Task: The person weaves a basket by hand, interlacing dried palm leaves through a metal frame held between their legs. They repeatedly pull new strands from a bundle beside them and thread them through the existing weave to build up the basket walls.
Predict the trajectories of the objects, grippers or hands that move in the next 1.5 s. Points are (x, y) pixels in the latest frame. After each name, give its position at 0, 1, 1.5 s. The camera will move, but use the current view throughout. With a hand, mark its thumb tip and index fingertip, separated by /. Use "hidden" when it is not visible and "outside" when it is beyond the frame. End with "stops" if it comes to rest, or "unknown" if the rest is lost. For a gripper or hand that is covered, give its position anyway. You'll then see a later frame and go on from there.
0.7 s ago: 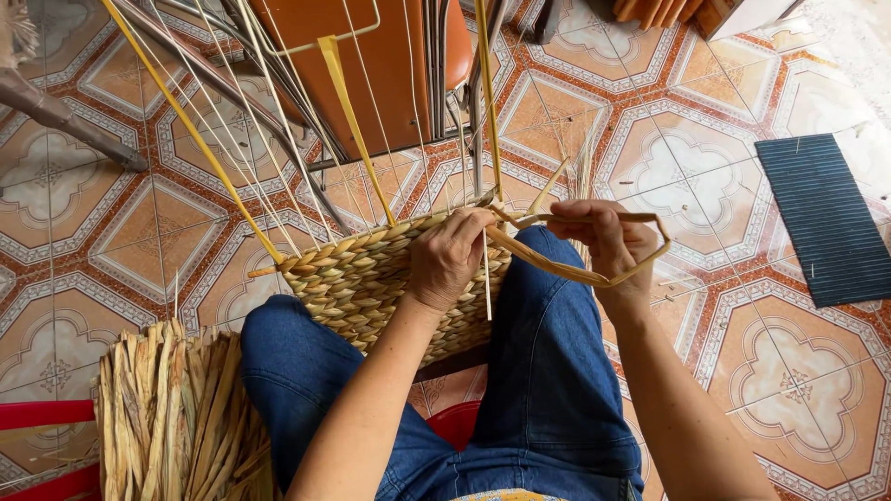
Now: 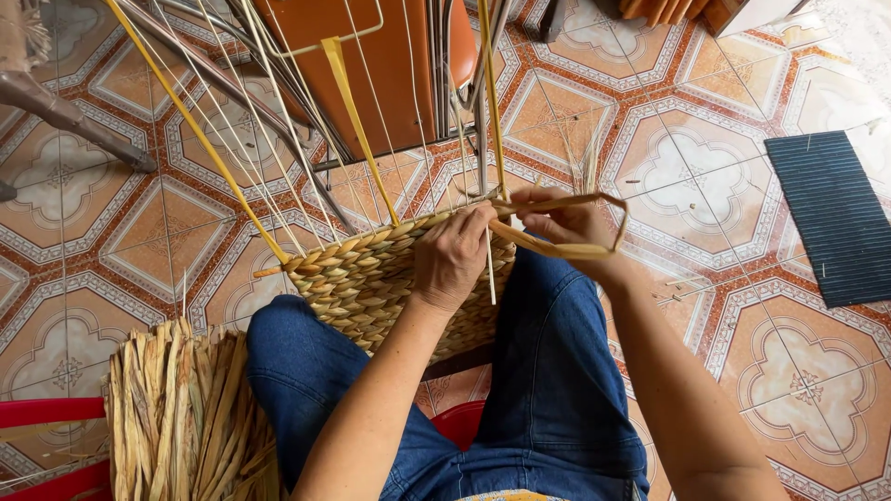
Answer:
long dried palm leaf strand: (592, 252) (537, 246) (516, 200)
right hand: (543, 205)/(527, 198) (516, 203)/(509, 199) (528, 186)/(524, 203)

